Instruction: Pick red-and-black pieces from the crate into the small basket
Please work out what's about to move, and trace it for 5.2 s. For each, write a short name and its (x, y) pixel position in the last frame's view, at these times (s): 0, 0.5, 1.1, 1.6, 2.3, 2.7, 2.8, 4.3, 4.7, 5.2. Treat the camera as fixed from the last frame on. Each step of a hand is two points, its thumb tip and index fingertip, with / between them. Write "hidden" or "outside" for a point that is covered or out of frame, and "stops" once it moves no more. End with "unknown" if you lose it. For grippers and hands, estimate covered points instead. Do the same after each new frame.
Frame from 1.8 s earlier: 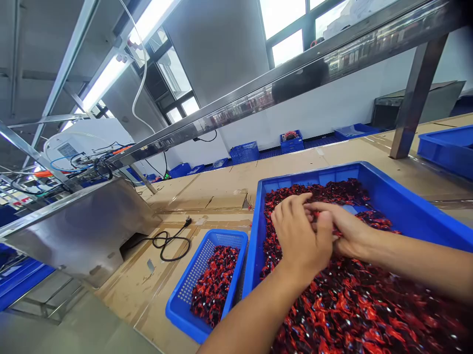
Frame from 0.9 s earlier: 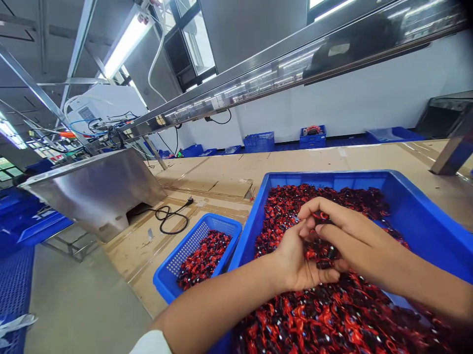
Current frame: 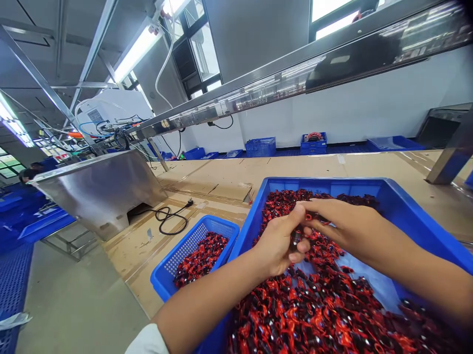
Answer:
handful of red-and-black pieces: (299, 236) (295, 217) (291, 214) (290, 226) (301, 239) (302, 244) (301, 244) (295, 235) stops
left hand: (312, 204)/(307, 223) (317, 215)/(308, 205) (307, 210)/(300, 201) (313, 219)/(311, 219) (295, 204)/(329, 239) (295, 205)/(322, 245) (295, 208)/(318, 241) (285, 197)/(319, 233) (297, 222)/(318, 222) (293, 223)/(309, 216)
right hand: (307, 220)/(292, 210) (305, 215)/(297, 197) (307, 217)/(298, 186) (305, 230)/(295, 197) (300, 222)/(300, 213) (309, 230)/(299, 228) (307, 228)/(298, 229) (291, 232)/(297, 217) (323, 193)/(323, 210) (291, 236)/(292, 234)

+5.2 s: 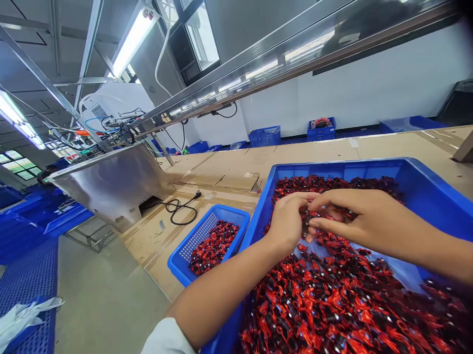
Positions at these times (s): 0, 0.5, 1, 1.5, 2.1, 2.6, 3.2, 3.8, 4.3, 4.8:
handful of red-and-black pieces: (309, 219) (307, 219) (309, 203) (309, 217) (314, 209) (320, 204) (297, 205) (294, 211) (294, 209) (304, 219)
left hand: (309, 205)/(324, 198) (309, 209)/(325, 200) (327, 216)/(331, 189) (320, 222)/(339, 202) (314, 216)/(326, 169) (335, 208)/(333, 168) (295, 185)/(305, 189) (289, 190)/(296, 196) (285, 194)/(294, 194) (291, 203)/(308, 205)
right hand: (307, 217)/(307, 216) (331, 214)/(310, 210) (347, 195)/(335, 198) (333, 214)/(328, 224) (316, 217)/(305, 208) (316, 197)/(312, 204) (331, 179)/(334, 202) (326, 176)/(325, 198) (314, 222)/(306, 210) (319, 225)/(329, 231)

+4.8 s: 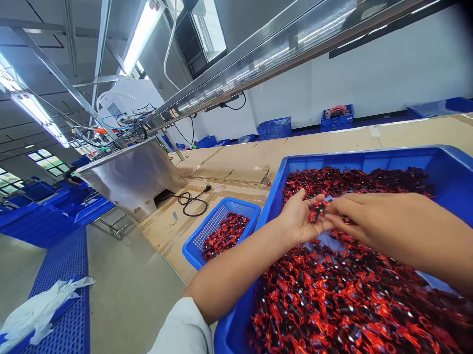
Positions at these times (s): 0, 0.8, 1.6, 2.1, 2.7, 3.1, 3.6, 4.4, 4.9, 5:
handful of red-and-black pieces: (317, 210) (324, 195) (320, 205) (322, 207) (344, 228) (351, 229) (336, 227) hidden hidden hidden
left hand: (304, 195)/(322, 196) (348, 220)/(335, 180) (339, 223)/(312, 209) (316, 195)/(305, 190) (331, 199)/(372, 217) (344, 212)/(372, 221) (342, 204)/(347, 210) (228, 224)/(225, 234) (266, 324)/(272, 308) (274, 340)/(281, 335)
right hand: (334, 217)/(345, 223) (336, 203)/(336, 204) (328, 206)/(328, 209) (328, 221)/(321, 215) (324, 211)/(320, 207) (329, 222)/(328, 221) (336, 190)/(333, 194) (319, 235)/(331, 237) (298, 251)/(307, 258) (298, 255)/(306, 266)

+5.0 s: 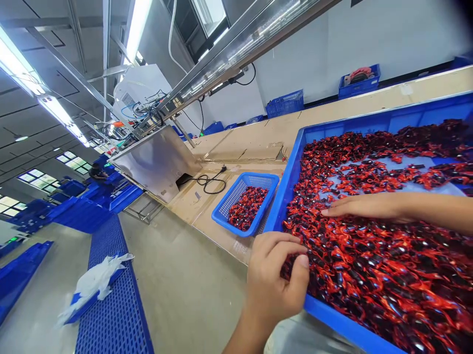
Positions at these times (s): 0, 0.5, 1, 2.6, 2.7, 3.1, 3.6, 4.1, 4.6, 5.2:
handful of red-and-black pieces: hidden hidden (365, 231) (355, 191) (358, 189) (347, 187) (344, 188) (337, 181) stops
left hand: (303, 257)/(309, 253) (295, 248)/(303, 257) (296, 249)/(305, 258) (336, 166)/(386, 184) (337, 169)/(383, 185) (331, 168)/(360, 174) (352, 162)/(353, 176) (334, 157)/(350, 166) (330, 154)/(344, 162) (333, 155)/(350, 166)
right hand: (317, 210)/(324, 222) (319, 225)/(322, 240) (318, 226)/(324, 238) unknown

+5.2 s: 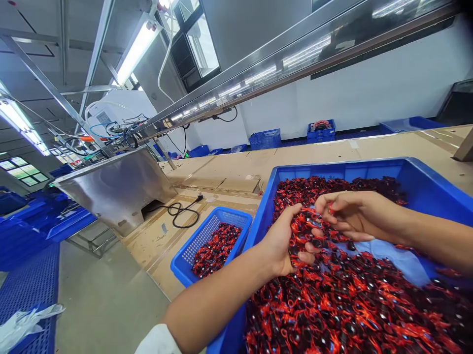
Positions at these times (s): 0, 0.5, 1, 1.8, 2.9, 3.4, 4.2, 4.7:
handful of red-and-black pieces: (305, 236) (302, 230) (297, 227) (300, 226) (313, 240) (320, 251) (321, 257) (321, 256)
left hand: (302, 207)/(317, 225) (301, 205)/(311, 220) (297, 193)/(305, 209) (312, 195)/(308, 212) (321, 205)/(323, 225) (325, 208)/(335, 246) (329, 208)/(339, 250) (335, 212)/(343, 249)
right hand: (322, 199)/(320, 213) (309, 209)/(306, 207) (315, 207)/(305, 200) unknown

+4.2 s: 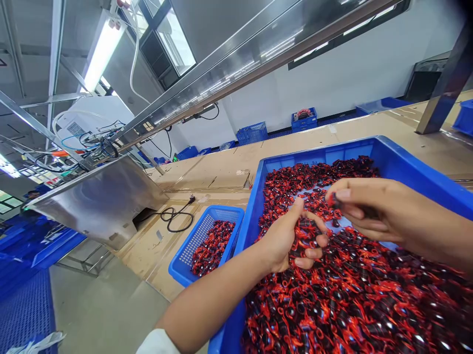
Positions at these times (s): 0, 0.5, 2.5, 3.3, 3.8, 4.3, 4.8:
left hand: (308, 191)/(320, 228) (313, 194)/(325, 227) (316, 199)/(326, 222) (317, 196)/(318, 231) (328, 204)/(319, 236) (309, 193)/(319, 228) (316, 201)/(317, 233)
right hand: (331, 188)/(332, 208) (307, 225)/(305, 220) (307, 224)/(314, 228) (310, 198)/(346, 225) (311, 193)/(336, 210) (308, 211)/(318, 220) (309, 241)/(312, 240)

